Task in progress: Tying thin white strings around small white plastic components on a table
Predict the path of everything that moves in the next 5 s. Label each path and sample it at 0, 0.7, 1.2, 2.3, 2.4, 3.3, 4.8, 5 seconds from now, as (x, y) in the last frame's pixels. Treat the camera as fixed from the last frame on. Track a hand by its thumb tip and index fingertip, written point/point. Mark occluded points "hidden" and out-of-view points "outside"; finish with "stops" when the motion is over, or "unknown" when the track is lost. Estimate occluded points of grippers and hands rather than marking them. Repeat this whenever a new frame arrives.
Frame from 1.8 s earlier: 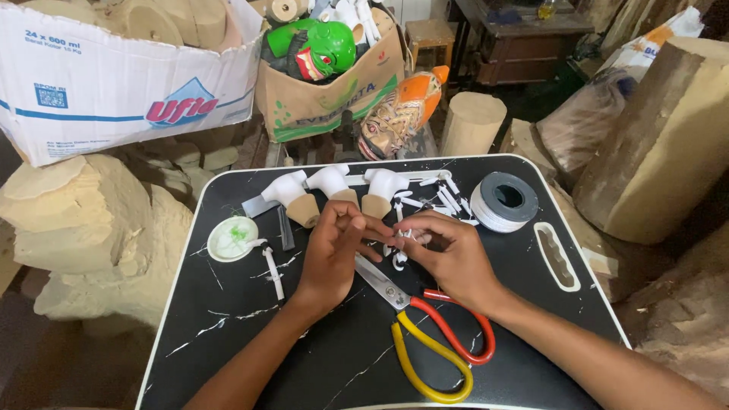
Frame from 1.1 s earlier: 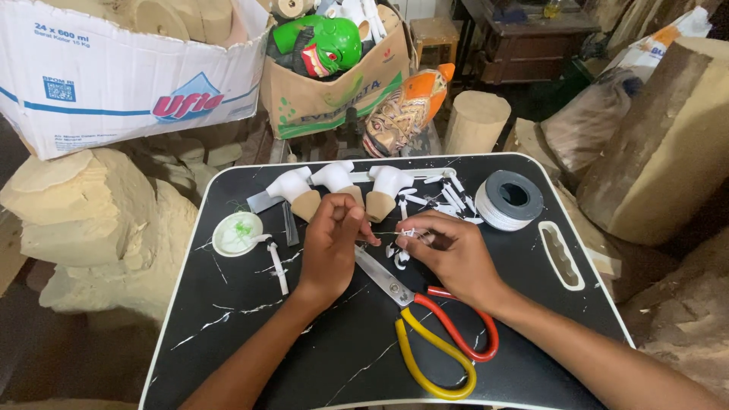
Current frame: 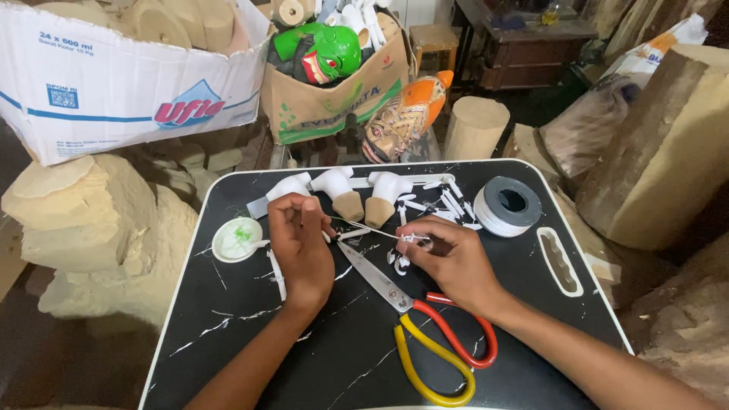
thin white string: (370, 229) (388, 239) (385, 233) (388, 226) (388, 225) (377, 226) (391, 243) (391, 251)
small white plastic jointed piece: (407, 246) (407, 246) (407, 245) (413, 238) (413, 238) (420, 257) hidden hidden
left hand: (305, 204)/(309, 204) (369, 226)/(371, 205) (368, 230)/(372, 215) (363, 222)/(366, 213) (361, 219)/(364, 210) (372, 221)/(358, 209) (398, 242)/(383, 220) (388, 234)/(376, 216)
right hand: (399, 251)/(396, 235) (400, 250)/(398, 233) (401, 247)/(399, 230) (408, 237)/(404, 223) (407, 238)/(404, 224) (403, 255)/(399, 241) (399, 251)/(391, 244) (404, 245)/(395, 238)

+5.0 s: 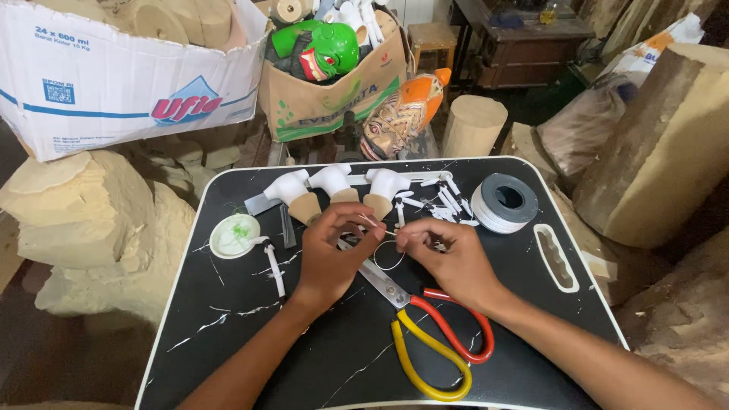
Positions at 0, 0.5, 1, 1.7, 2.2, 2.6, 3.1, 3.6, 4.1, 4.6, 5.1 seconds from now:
left hand: (386, 229)/(374, 211) (371, 220)/(370, 211) (386, 236)/(384, 224) (384, 232)/(385, 217) (388, 239)/(394, 216) (389, 247)/(393, 238) (387, 236)/(402, 234) (388, 238)/(393, 237) stops

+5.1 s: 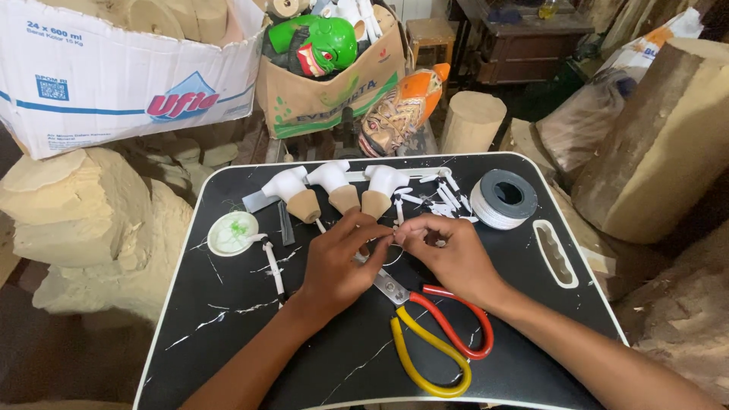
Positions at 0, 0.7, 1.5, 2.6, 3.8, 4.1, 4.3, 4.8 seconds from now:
left hand: (387, 237)/(392, 234) (398, 243)/(398, 222) (381, 231)/(380, 233) (374, 227)/(379, 215) (385, 228)/(388, 233) (381, 227)/(384, 225) (380, 226)/(380, 224) (381, 228)/(386, 225)

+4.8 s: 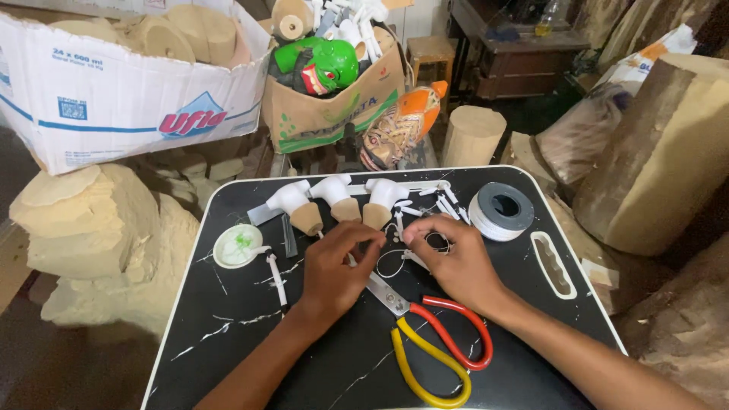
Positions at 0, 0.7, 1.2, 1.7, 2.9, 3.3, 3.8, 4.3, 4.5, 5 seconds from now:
right hand: (408, 237)/(402, 233) (401, 245)/(397, 241) (402, 241)/(398, 239) (398, 252)/(390, 248) (396, 252)/(390, 245) (399, 246)/(393, 237) (406, 235)/(402, 225) (398, 250)/(393, 245) (403, 247)/(395, 243) (405, 241)/(399, 237)

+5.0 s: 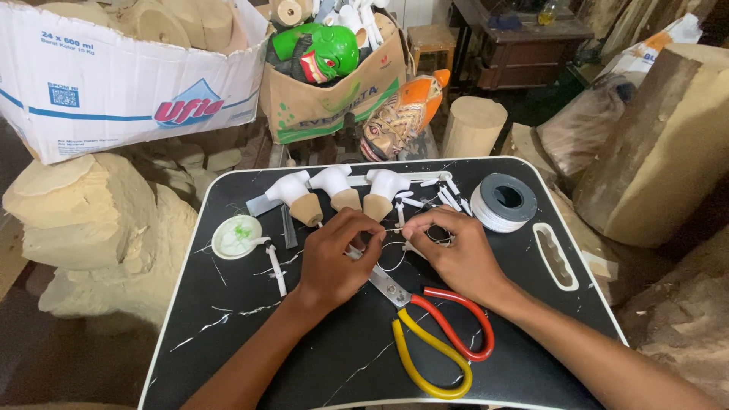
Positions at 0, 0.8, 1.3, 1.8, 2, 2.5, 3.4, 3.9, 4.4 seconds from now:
left hand: (380, 230)/(382, 232) (384, 234)/(389, 233) (379, 230)/(380, 240) (384, 230)/(387, 230) (379, 230)/(381, 228) (373, 224)/(374, 221) (392, 240)/(394, 234) (385, 234)/(393, 227) (388, 243)/(397, 238)
right hand: (408, 232)/(402, 228) (408, 232)/(402, 230) (404, 237)/(398, 234) (411, 230)/(404, 229) (414, 229)/(406, 228) (414, 229)/(407, 223) (401, 242)/(396, 233) (402, 243)/(395, 237) (398, 249)/(390, 243)

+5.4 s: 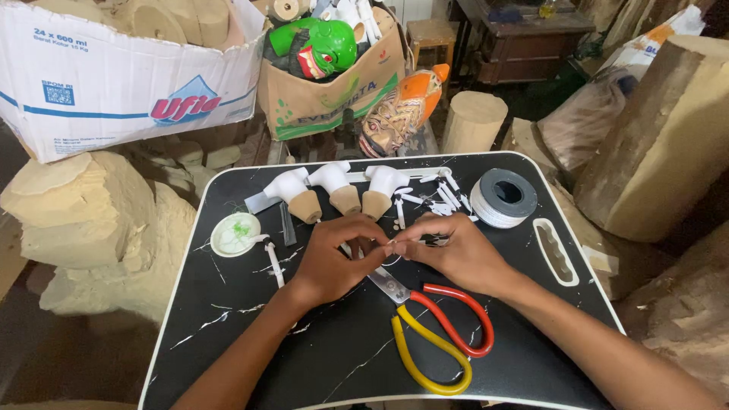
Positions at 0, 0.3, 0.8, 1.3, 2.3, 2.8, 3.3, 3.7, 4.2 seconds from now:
left hand: (388, 245)/(389, 243) (388, 244)/(386, 240) (391, 242)/(385, 241) (387, 244)/(386, 244) (392, 251)/(388, 242) (391, 247)/(393, 223) (390, 244)/(390, 223) (387, 235)/(391, 231) (380, 234)/(385, 223)
right hand: (396, 250)/(386, 245) (401, 252)/(390, 245) (398, 245)/(393, 242) (400, 236)/(393, 232) (395, 245)/(388, 242) (400, 240)/(396, 240) (405, 233)/(397, 227) (413, 219)/(406, 220) (411, 220)/(406, 217)

